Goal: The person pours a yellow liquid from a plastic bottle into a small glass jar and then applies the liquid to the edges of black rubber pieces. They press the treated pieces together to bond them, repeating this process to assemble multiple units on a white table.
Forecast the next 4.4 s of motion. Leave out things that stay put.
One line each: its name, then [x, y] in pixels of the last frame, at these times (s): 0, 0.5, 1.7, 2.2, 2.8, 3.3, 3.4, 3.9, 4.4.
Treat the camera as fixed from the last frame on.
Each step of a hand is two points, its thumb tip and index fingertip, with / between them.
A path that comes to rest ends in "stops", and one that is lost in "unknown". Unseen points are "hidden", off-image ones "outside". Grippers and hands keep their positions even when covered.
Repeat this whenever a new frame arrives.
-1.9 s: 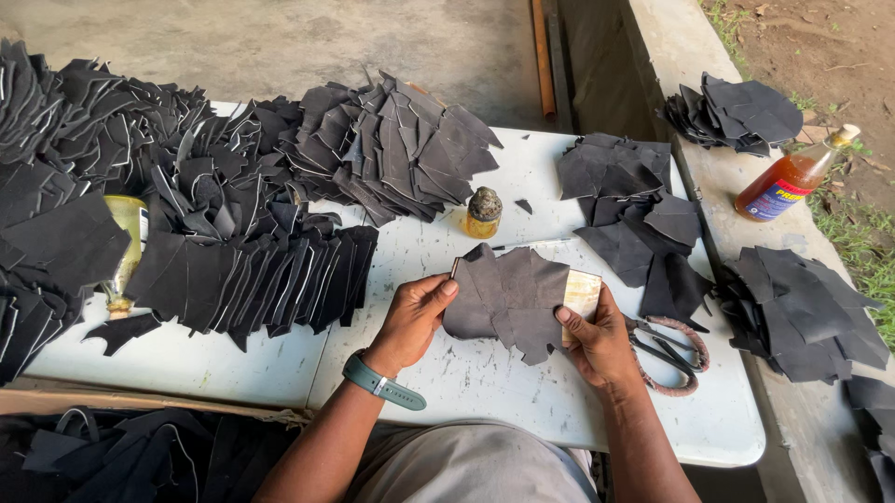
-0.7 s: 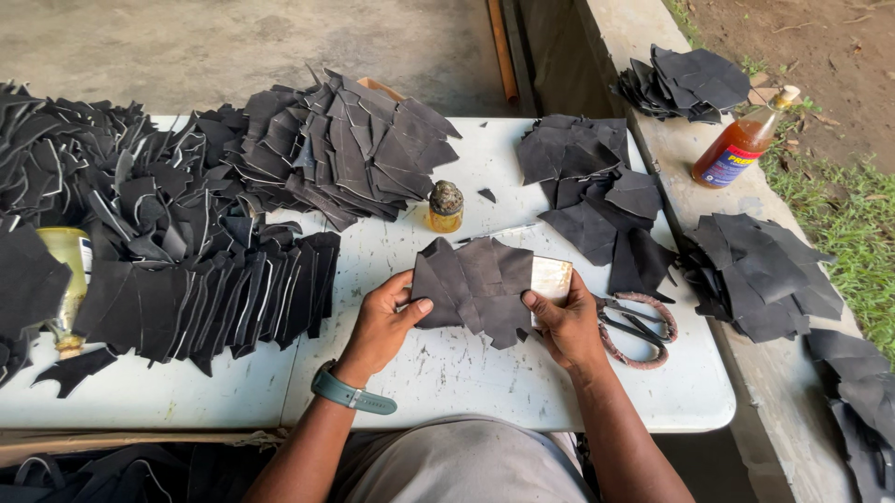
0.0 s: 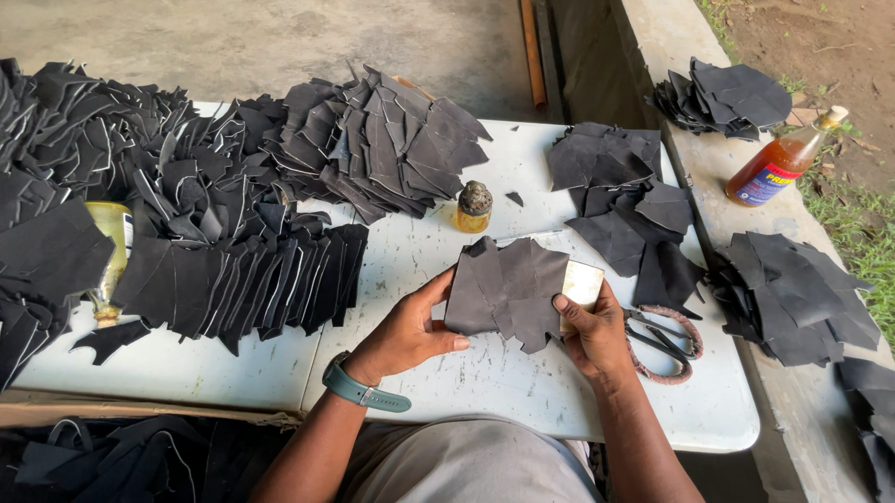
black patchwork rubber sheet: [508, 291] [507, 290] [503, 293] [502, 295] [471, 299] [440, 287] [439, 286] [424, 282] [421, 283]
yellow rectangular template board: [579, 285] [580, 286] [579, 288] [577, 288] [541, 294] [504, 279] [503, 279] [487, 263] [486, 266]
small black rubber scrap: hidden hidden hidden hidden [552, 321] [552, 321] [552, 321] [536, 307] [533, 275]
black pencil: hidden hidden hidden hidden hidden [575, 358] [551, 333] [544, 307] [541, 288]
left hand: [470, 344]/[471, 263] [467, 337]/[466, 263] [461, 317]/[459, 288] [460, 303]/[453, 297] [449, 299]/[451, 288] [417, 291]/[417, 279] [417, 292]/[417, 279] [402, 289]/[398, 273] [401, 288]/[396, 272]
right hand: [559, 298]/[569, 270] [560, 298]/[570, 270] [556, 303]/[569, 274] [556, 305]/[566, 276] [553, 304]/[568, 270] [600, 342]/[605, 331] [556, 351]/[568, 345] [532, 319]/[536, 306] [529, 293]/[536, 263]

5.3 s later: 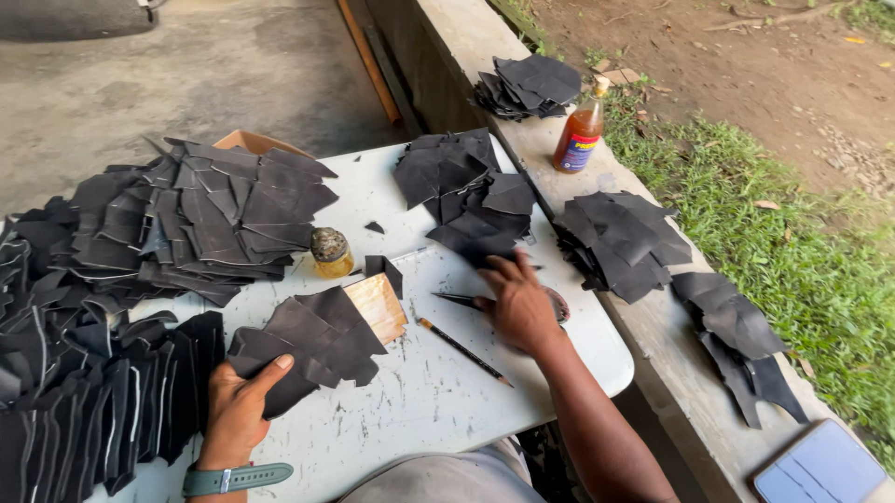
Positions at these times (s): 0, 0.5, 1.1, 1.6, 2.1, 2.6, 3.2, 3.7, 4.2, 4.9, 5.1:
black patchwork rubber sheet: [308, 347] [310, 344] [313, 341] [306, 350] [315, 347] [313, 350] [314, 350] [312, 349] [306, 347] [275, 328] [285, 338]
yellow rectangular template board: [375, 309] [378, 308] [382, 307] [380, 317] [377, 320] [374, 324] [386, 319] [381, 317] [376, 315] [335, 283] [350, 298]
black rubber piece: [492, 251] [472, 278] [455, 245] [443, 277] [405, 302] [412, 304] [463, 266] [432, 278] [438, 288] [496, 265] [488, 264]
left hand: [287, 361]/[283, 348] [292, 358]/[289, 346] [293, 353]/[292, 338] [288, 360]/[288, 346] [294, 360]/[293, 347] [294, 361]/[292, 350] [295, 361]/[296, 347] [290, 365]/[289, 342] [284, 361]/[281, 345] [256, 348]/[247, 334] [267, 355]/[261, 340]
right hand: [476, 298]/[480, 269] [501, 284]/[507, 268] [477, 245]/[485, 235] [457, 272]/[474, 260] [422, 306]/[430, 286] [430, 300]/[434, 278] [478, 265]/[491, 255] [450, 278]/[460, 258] [445, 288]/[457, 272] [516, 251]/[511, 239] [507, 251]/[505, 236]

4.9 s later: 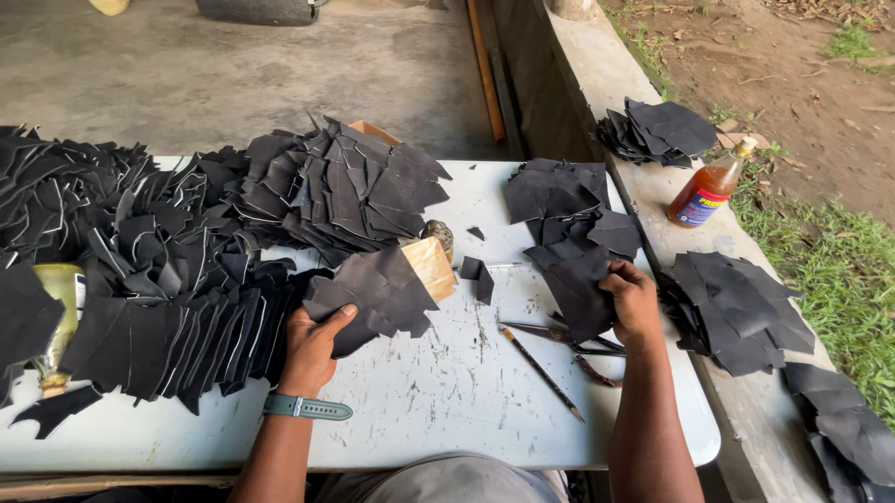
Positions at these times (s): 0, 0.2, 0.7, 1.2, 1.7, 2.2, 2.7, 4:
black patchwork rubber sheet: [372, 296] [378, 307] [421, 330] [522, 255] [549, 196] stops
yellow rectangular template board: [428, 270] [434, 288] [485, 316] [543, 341] [556, 319] [488, 355] [484, 352] [430, 282]
black rubber piece: [580, 291] [572, 288] [573, 292] [573, 292] [573, 292] [567, 289] [575, 280] [596, 230]
black pencil: [541, 373] [541, 373] [541, 373] [541, 373] [541, 373] [541, 373] [541, 373] [555, 316]
scissors with wrapped handles: [579, 345] [579, 345] [579, 345] [579, 345] [579, 345] [579, 345] [579, 345] [619, 321]
left hand: [350, 310]/[344, 296] [357, 319]/[355, 304] [398, 330]/[378, 292] [452, 236]/[452, 226] [504, 338]/[503, 323] [447, 363]/[451, 357] [442, 362]/[447, 355] [373, 296]/[384, 289]
right hand: [603, 282]/[600, 269] [594, 280]/[594, 265] [494, 329]/[496, 306] [591, 357]/[588, 328] [589, 344]/[588, 319] [566, 300]/[599, 264] [581, 298]/[600, 262] [557, 343]/[560, 320]

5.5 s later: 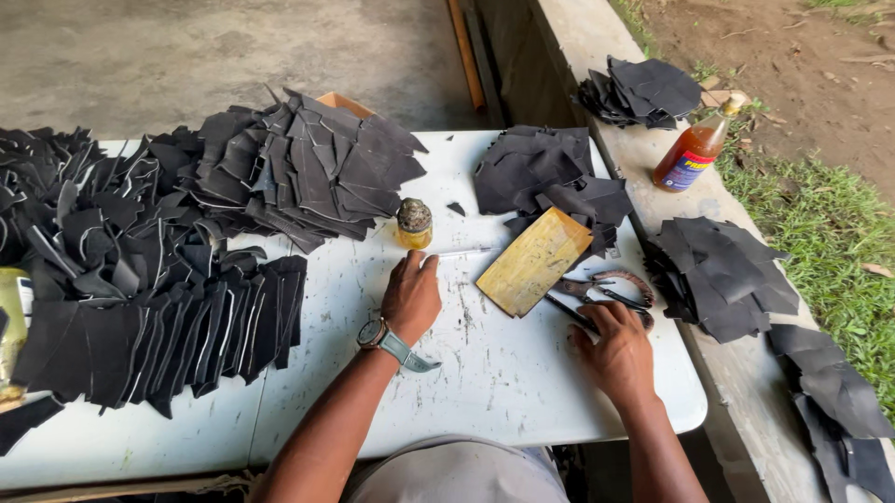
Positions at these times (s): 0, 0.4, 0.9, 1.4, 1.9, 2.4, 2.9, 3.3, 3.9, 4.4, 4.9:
white pen: [461, 253] [457, 245] [446, 243] stops
small glass jar: [414, 235] [414, 235] [409, 247] [514, 414] [480, 384] [488, 363] [495, 364] [480, 351] stops
dark crusty jar lid: [413, 214] [413, 214] [412, 230] [532, 398] [762, 381] [546, 398] [530, 383] [525, 370] [533, 356] stops
yellowish bottle with white label: [13, 319] [13, 319] [13, 319] [13, 319] [13, 319] [13, 319] [13, 319] [13, 319] outside outside outside
left hand: [436, 282]/[434, 264] [426, 270]/[429, 262] [429, 249]/[395, 227] [522, 441]/[523, 400] [488, 419]/[502, 357] [512, 405]/[492, 346] [506, 416]/[488, 323] [452, 334]/[431, 291] [14, 382]/outside outside outside
right hand: [576, 333]/[581, 312] [537, 316]/[529, 297] [529, 318]/[538, 283] [497, 403]/[513, 398] [737, 396]/[756, 361] [531, 420]/[532, 376] [517, 399]/[529, 352] [504, 383]/[529, 333] [512, 372]/[530, 319] [517, 369]/[535, 316] [509, 376]/[533, 320]

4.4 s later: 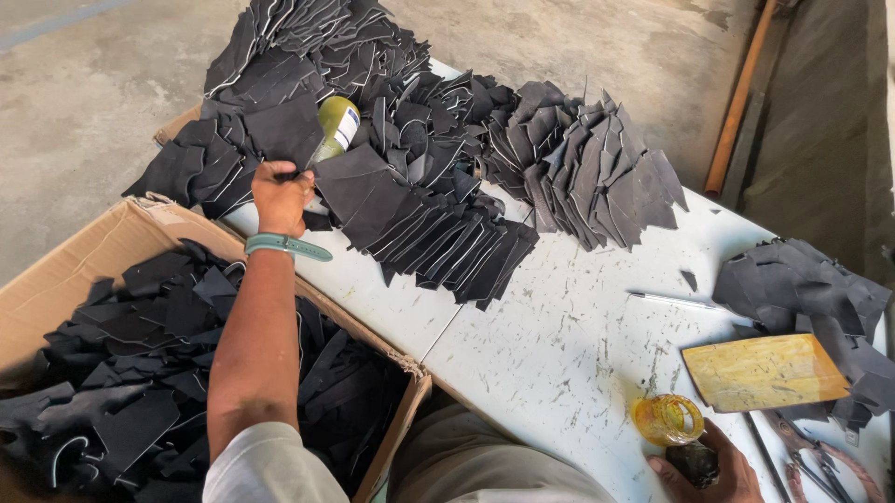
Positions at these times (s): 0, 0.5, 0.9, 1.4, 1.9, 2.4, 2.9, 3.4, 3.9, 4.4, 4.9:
yellowish bottle with white label: [333, 130] [325, 84] [585, 145] [886, 409] outside [791, 404] [821, 390] [880, 402] [879, 401] [886, 404] [766, 386]
small bottle stopper: hidden hidden hidden [710, 376] [710, 420] [682, 332] [691, 361] [704, 392] [695, 378] [700, 382] [693, 359]
left hand: [312, 175]/[292, 166] [309, 138]/[291, 134] [488, 207]/[482, 186] [705, 383]/[700, 375] [675, 396]/[677, 434] [678, 343]/[685, 326] [687, 374]/[688, 359] [696, 404]/[685, 382] [693, 392]/[679, 378] [695, 393]/[683, 377] [684, 359]/[683, 353]
right hand: [657, 459]/[707, 425] [648, 459]/[705, 427] [761, 446]/[854, 396] [848, 428]/[848, 380] outside [725, 439]/[802, 382] [819, 426]/[826, 371] [889, 434]/[870, 384] outside/[864, 375] outside/[865, 376] [734, 424]/[765, 363]

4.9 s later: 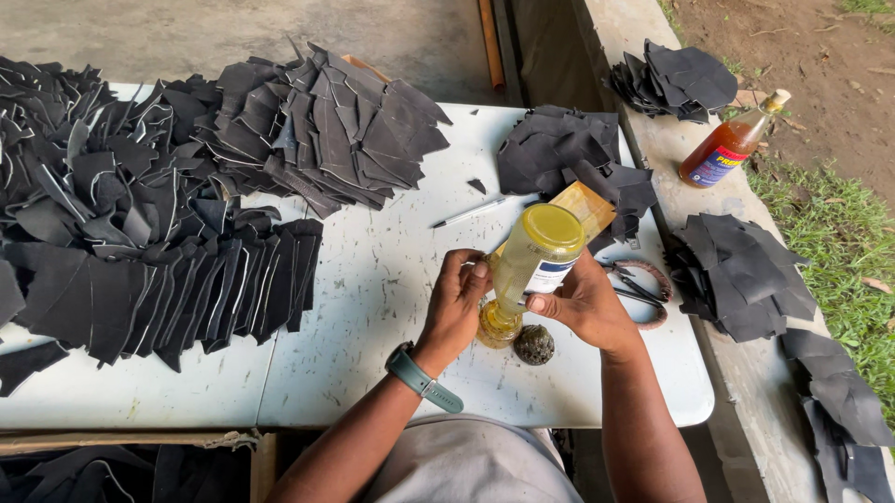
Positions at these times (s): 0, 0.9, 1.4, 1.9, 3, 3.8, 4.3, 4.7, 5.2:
yellowish bottle with white label: [536, 258] [538, 245] [610, 216] [604, 233] [542, 213] [527, 201] [368, 188] outside [28, 161]
small bottle stopper: [489, 261] [492, 258] [504, 289] [510, 294] hidden hidden hidden hidden hidden
amber bottle with red and blue label: [727, 147] [727, 147] [727, 147] [727, 147] [727, 147] [673, 121] [588, 208] [578, 227] [530, 203]
left hand: [483, 265]/[484, 259] [487, 265]/[486, 264] [501, 298]/[491, 288] [506, 294]/[500, 299] [513, 250]/[508, 239] [492, 236]/[489, 214] [307, 202]/[314, 191] outside [100, 169]/[25, 150]
right hand: [528, 303]/[536, 236] [537, 285]/[539, 226] [619, 237]/[605, 195] [618, 268]/[584, 219] [700, 128]/[781, 73] [725, 132]/[741, 123] [649, 217]/[654, 203] [635, 231]/[646, 213] [594, 230]/[639, 193]

